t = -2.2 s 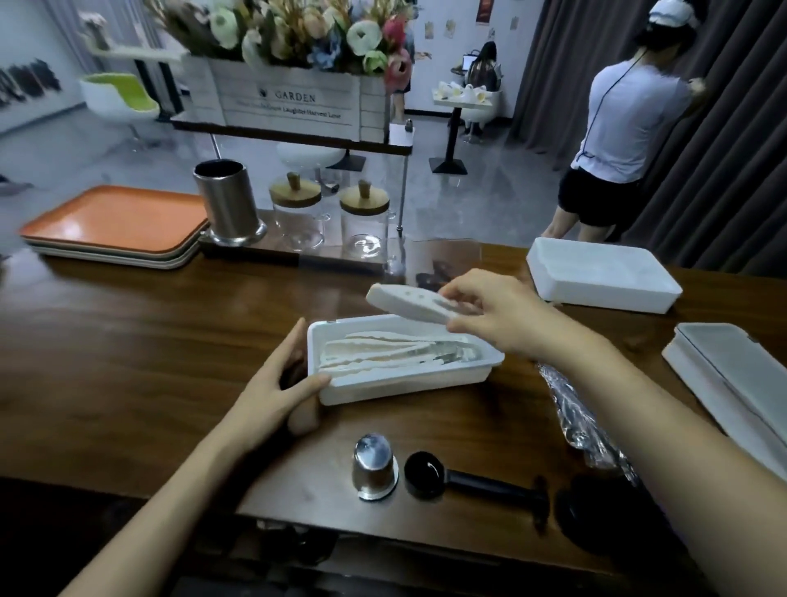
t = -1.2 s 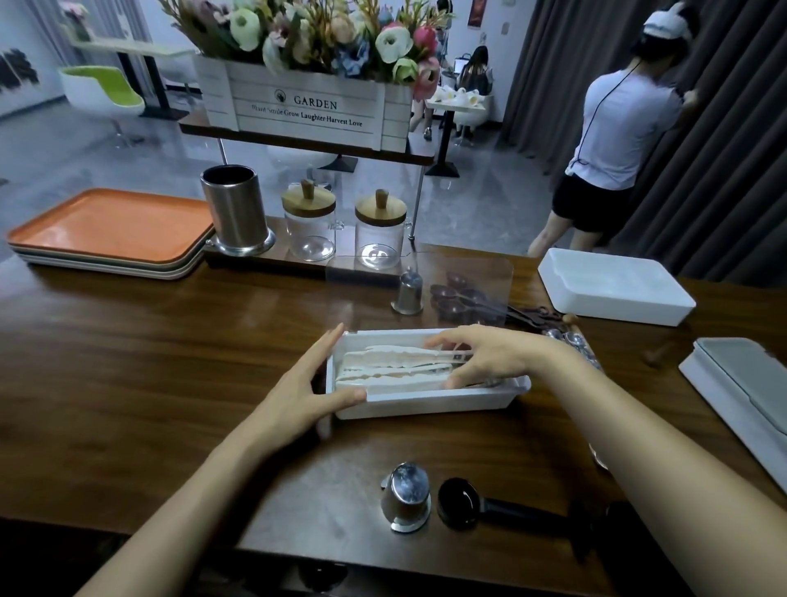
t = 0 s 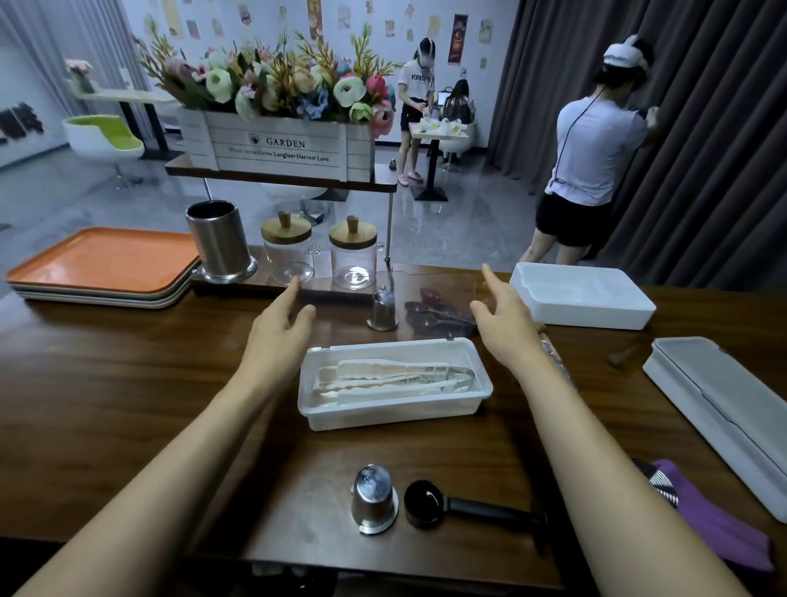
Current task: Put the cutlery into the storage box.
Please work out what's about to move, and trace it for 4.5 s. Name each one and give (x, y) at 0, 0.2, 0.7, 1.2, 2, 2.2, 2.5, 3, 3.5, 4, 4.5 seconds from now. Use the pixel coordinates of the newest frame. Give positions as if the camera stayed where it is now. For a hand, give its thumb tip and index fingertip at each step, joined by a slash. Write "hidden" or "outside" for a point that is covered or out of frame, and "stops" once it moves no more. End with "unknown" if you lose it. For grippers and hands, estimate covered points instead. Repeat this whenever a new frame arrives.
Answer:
white storage box with clear hinged lid: (395, 383) (395, 383) (399, 382) (392, 383) (443, 305) (464, 276) (465, 265) (462, 258) (455, 258) (452, 265) (453, 275)
left hand: (310, 304)/(296, 270) (305, 313)/(299, 276) (326, 388)/(314, 345) (325, 392)/(311, 363) (364, 296)/(357, 276) (397, 264)/(390, 251) (400, 257)/(396, 243) (400, 256)/(406, 241) (393, 261)/(405, 247) (396, 269)/(405, 254) (412, 275)/(403, 270)
right hand: (476, 301)/(485, 262) (475, 308)/(474, 267) (475, 389)/(478, 359) (477, 384)/(477, 364) (528, 312)/(520, 305) (533, 288)/(540, 291) (525, 272)/(528, 277) (514, 266)/(521, 254) (497, 265)/(509, 244) (496, 277)/(504, 253) (494, 286)/(504, 266)

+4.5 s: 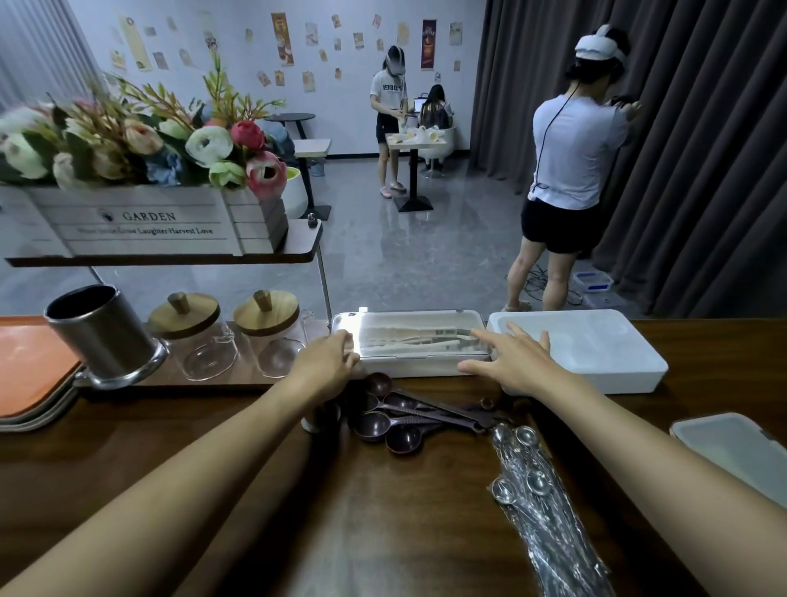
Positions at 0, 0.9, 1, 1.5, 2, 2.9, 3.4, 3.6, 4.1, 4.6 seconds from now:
white storage box with clear lid and slotted insert: (740, 452) (740, 452) (774, 534) (732, 520) (661, 500) (706, 513) (703, 518) (723, 524) (732, 526) (756, 538)
left hand: (354, 352)/(347, 343) (560, 457)/(562, 400) (621, 485)/(621, 421) (699, 515)/(700, 453) (584, 549)/(558, 496) (725, 563)/(688, 483) (727, 571)/(671, 480) (744, 581)/(674, 478) (733, 579)/(671, 479) (555, 543)/(512, 485)
right hand: (458, 361)/(472, 325) (710, 486)/(735, 436) (777, 531)/outside outside (720, 591)/(746, 509) outside/(773, 575) outside outside outside outside

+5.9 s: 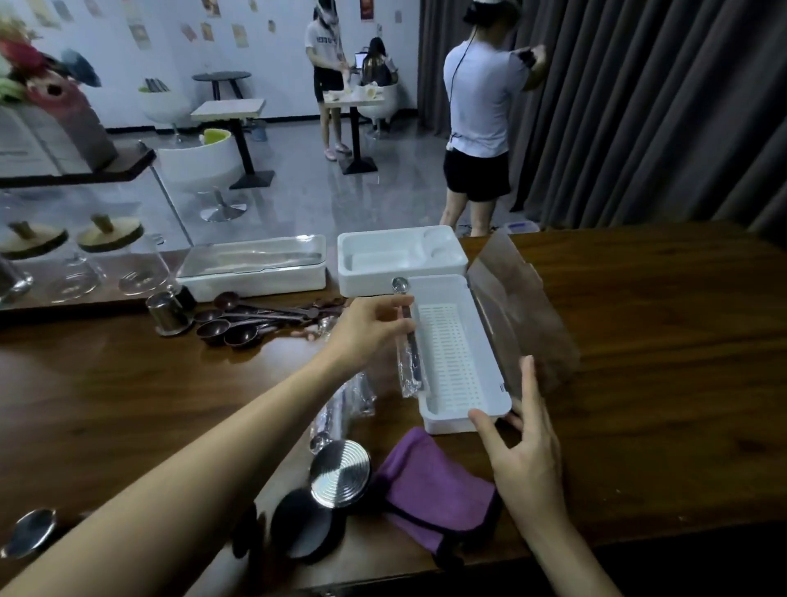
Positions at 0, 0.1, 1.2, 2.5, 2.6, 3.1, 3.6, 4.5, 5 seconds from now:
long metal spoon in plastic wrap: (407, 337) (435, 337) (456, 357) stops
long metal spoon in plastic wrap: hidden hidden hidden hidden hidden hidden (335, 384) (360, 387) (367, 346)
left hand: (416, 323)/(413, 298) (441, 326)/(439, 302) (348, 349)/(333, 326) (358, 384)/(354, 345) (354, 384)/(355, 352) (354, 383)/(350, 342) (343, 368)/(347, 352) (364, 369)/(351, 331) (370, 329)/(368, 309)
right hand: (471, 417)/(531, 356) (469, 412)/(533, 356) (468, 421)/(527, 356) (473, 419)/(523, 358) (473, 419)/(523, 358) (473, 417)/(519, 357) stops

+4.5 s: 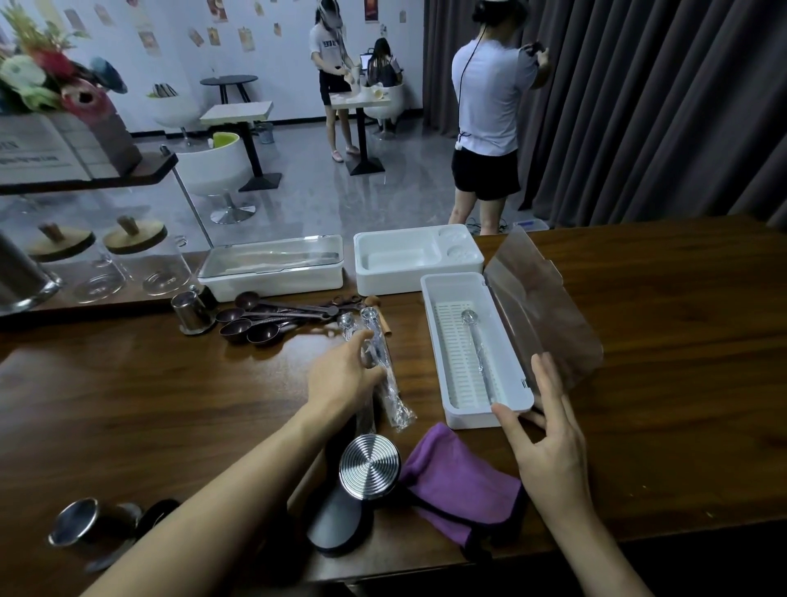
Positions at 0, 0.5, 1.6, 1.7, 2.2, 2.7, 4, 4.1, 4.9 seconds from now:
long metal spoon in plastic wrap: (382, 384) (390, 344) (449, 360) stops
long metal spoon in plastic wrap: hidden (384, 391) (384, 391) (384, 391) (387, 378) (434, 331) (463, 363) stops
left hand: (385, 367)/(372, 330) (392, 327)/(390, 307) (415, 309)/(412, 299) (388, 336)/(385, 322) (397, 400)/(403, 365) (449, 338)/(441, 301) (394, 327)/(386, 309) (384, 340)/(372, 316) (392, 345)/(392, 329)

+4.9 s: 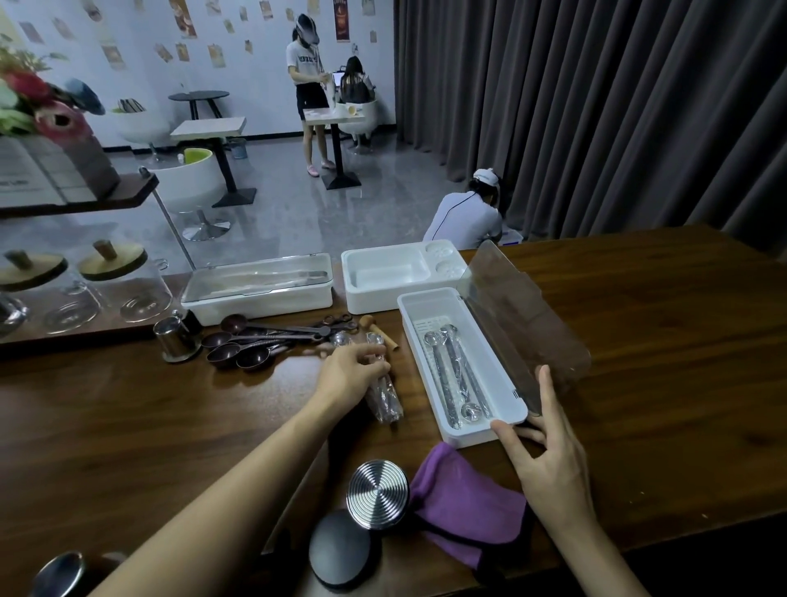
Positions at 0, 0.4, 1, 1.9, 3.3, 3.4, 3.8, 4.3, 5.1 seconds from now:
long metal spoon in plastic wrap: (381, 377) (423, 350) (454, 384) (449, 375) (449, 375) (449, 375) (449, 375) (449, 375) hidden
long metal spoon in plastic wrap: hidden (394, 378) (394, 378) (374, 383) (365, 385) (361, 389) (366, 390) (425, 353) (449, 366)
left hand: (388, 363)/(386, 348) (427, 338)/(418, 315) (462, 358)/(457, 337) (375, 362)/(350, 344) (362, 381)/(361, 356) (363, 384)/(366, 354) (371, 372)/(380, 361) (430, 340)/(424, 322) (447, 382)/(428, 365)

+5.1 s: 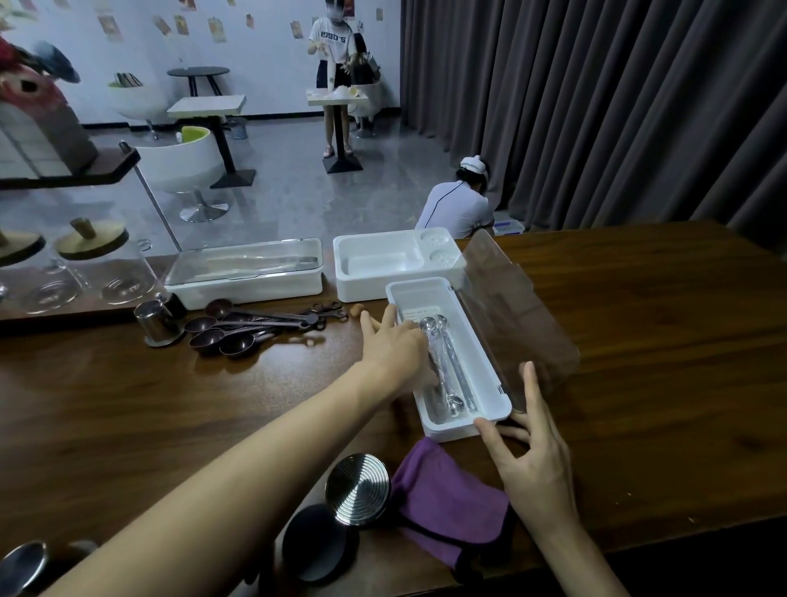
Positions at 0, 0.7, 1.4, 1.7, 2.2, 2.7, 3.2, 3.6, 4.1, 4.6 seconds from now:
white storage box with clear lid and slotted insert: (448, 357) (448, 357) (442, 363) (441, 361) (441, 361) (444, 364) (471, 381) (460, 369) (440, 367) (422, 368)
left hand: (435, 374)/(416, 357) (452, 395)/(434, 350) (434, 386)/(405, 310) (425, 408)/(402, 316) (396, 357)/(395, 302) (409, 352)/(414, 326) (408, 373)/(427, 348) (389, 388)/(395, 371) (359, 395)/(346, 358) (340, 397)/(314, 358)
right hand: (477, 430)/(528, 364) (477, 427)/(529, 362) (526, 397)/(572, 344) (499, 393)/(502, 359) (470, 430)/(461, 395) (465, 439)/(460, 406) (495, 461)/(511, 433) (532, 409)/(531, 379) (519, 387)/(520, 351) (493, 384)/(517, 340)

